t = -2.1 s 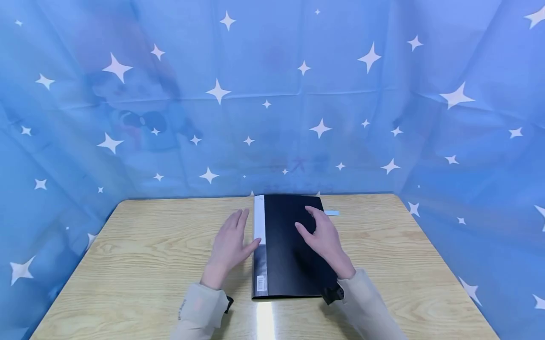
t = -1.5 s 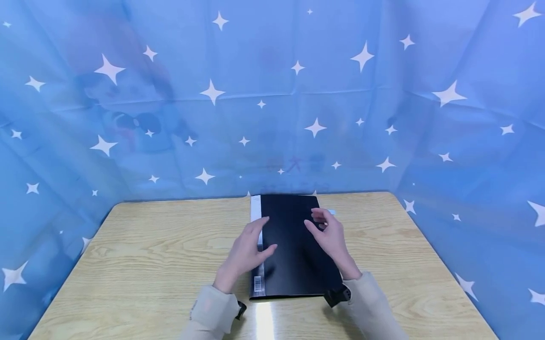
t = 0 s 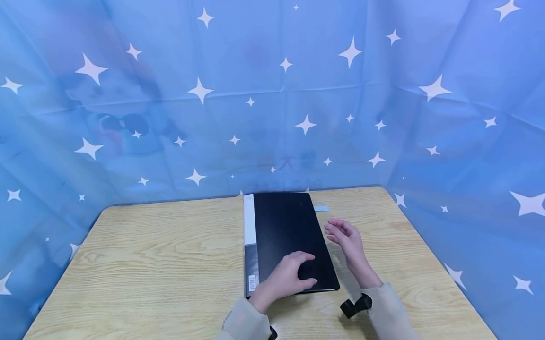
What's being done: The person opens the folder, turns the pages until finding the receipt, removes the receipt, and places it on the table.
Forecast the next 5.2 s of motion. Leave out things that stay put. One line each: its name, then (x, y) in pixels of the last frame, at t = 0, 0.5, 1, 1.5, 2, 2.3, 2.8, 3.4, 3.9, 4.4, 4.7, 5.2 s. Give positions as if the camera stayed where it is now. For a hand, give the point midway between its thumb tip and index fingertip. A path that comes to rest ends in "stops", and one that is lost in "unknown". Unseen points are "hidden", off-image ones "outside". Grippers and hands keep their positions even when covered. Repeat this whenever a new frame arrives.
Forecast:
black folder: (287, 242) (287, 242) (287, 242) (287, 242) (287, 242) (287, 242) (287, 241) (288, 240) (287, 236) (280, 232) (271, 230) (257, 230)
left hand: (322, 269) (326, 279) (325, 280) (324, 279) (322, 277) (322, 277) (322, 277) (323, 279) (318, 266) (303, 256) (289, 253) (266, 250)
right hand: (336, 224) (336, 225) (335, 225) (334, 225) (333, 226) (334, 227) (334, 228) (342, 226) (342, 227) (337, 227) (331, 224) (325, 218)

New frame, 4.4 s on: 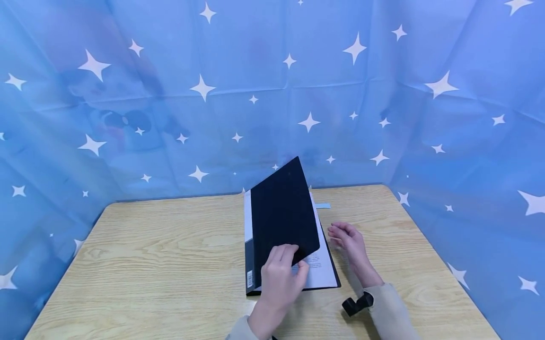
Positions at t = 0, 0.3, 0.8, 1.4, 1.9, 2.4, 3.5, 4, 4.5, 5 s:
black folder: (283, 230) (274, 228) (260, 228) (246, 236) (241, 237) (239, 239) stops
printed white page: (319, 264) (319, 264) (319, 264) (319, 264) (319, 264) (319, 264) (319, 264) (319, 264) (319, 264) (278, 239)
left hand: (305, 255) (291, 251) (269, 248) (232, 248) (199, 253) (169, 257) (146, 286) (149, 289) (151, 290) (154, 293)
right hand: (339, 226) (334, 223) (328, 217) (324, 212) (324, 210) (323, 209) (324, 199) (320, 189) stops

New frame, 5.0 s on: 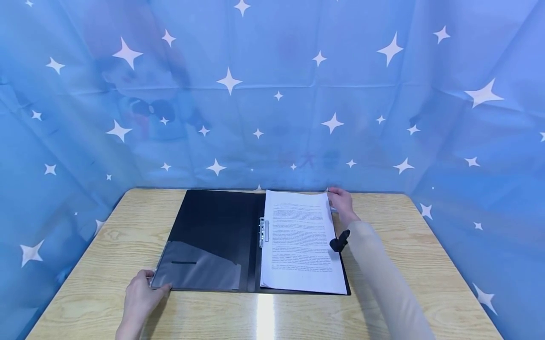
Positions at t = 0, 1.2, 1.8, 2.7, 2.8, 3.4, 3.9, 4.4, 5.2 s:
left hand: (166, 281) (166, 281) (167, 281) (172, 281) (174, 280) (177, 278) (181, 273) stops
right hand: (337, 191) (335, 196) (335, 194) (335, 201) (334, 204) (331, 214) (331, 213) (328, 210) (316, 202)

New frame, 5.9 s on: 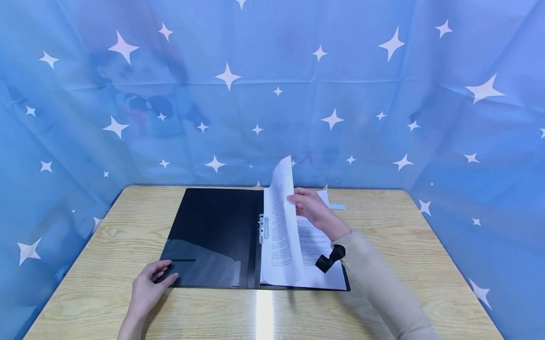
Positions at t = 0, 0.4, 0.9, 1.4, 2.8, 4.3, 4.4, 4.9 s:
printed white page: (284, 227) (277, 225) (266, 225) (254, 227) (241, 232) stops
left hand: (180, 268) (181, 267) (183, 263) (196, 253) (219, 254) (207, 257) stops
right hand: (293, 197) (283, 196) (268, 197) (255, 200) (239, 206) (269, 204) (273, 203) (293, 201)

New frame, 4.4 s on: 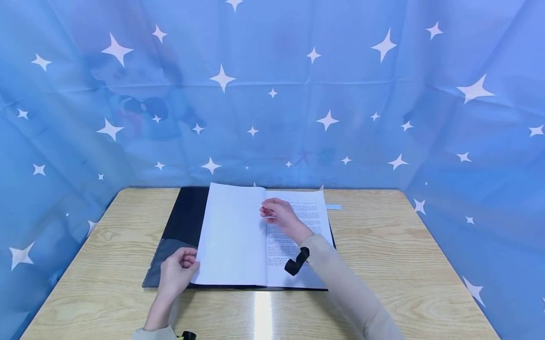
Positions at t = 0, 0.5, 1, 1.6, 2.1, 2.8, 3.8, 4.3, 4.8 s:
right hand: (269, 204) (289, 202) (306, 199) (322, 192) (329, 187) (329, 188) (327, 197) (328, 203) (323, 208)

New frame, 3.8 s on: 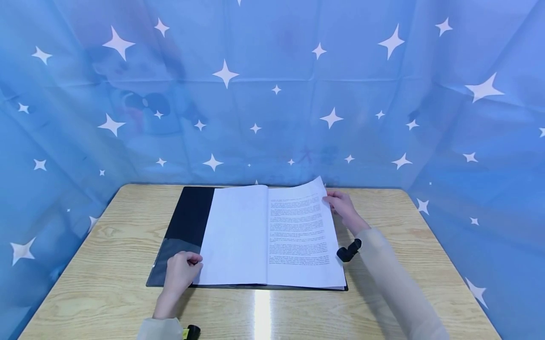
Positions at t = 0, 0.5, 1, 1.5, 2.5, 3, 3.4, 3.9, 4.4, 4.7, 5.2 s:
printed white page: (301, 234) (302, 233) (301, 231) (297, 229) (278, 226) (267, 226) (260, 227) (251, 229) (244, 231) stops
left hand: (207, 263) (207, 263) (207, 263) (206, 263) (206, 263) (206, 263) (206, 263) (208, 263) (212, 255) (214, 247) (221, 250)
right hand: (330, 196) (330, 202) (326, 207) (316, 205) (283, 201) (269, 200) (262, 201) (252, 203) (244, 205) (241, 206) (239, 205)

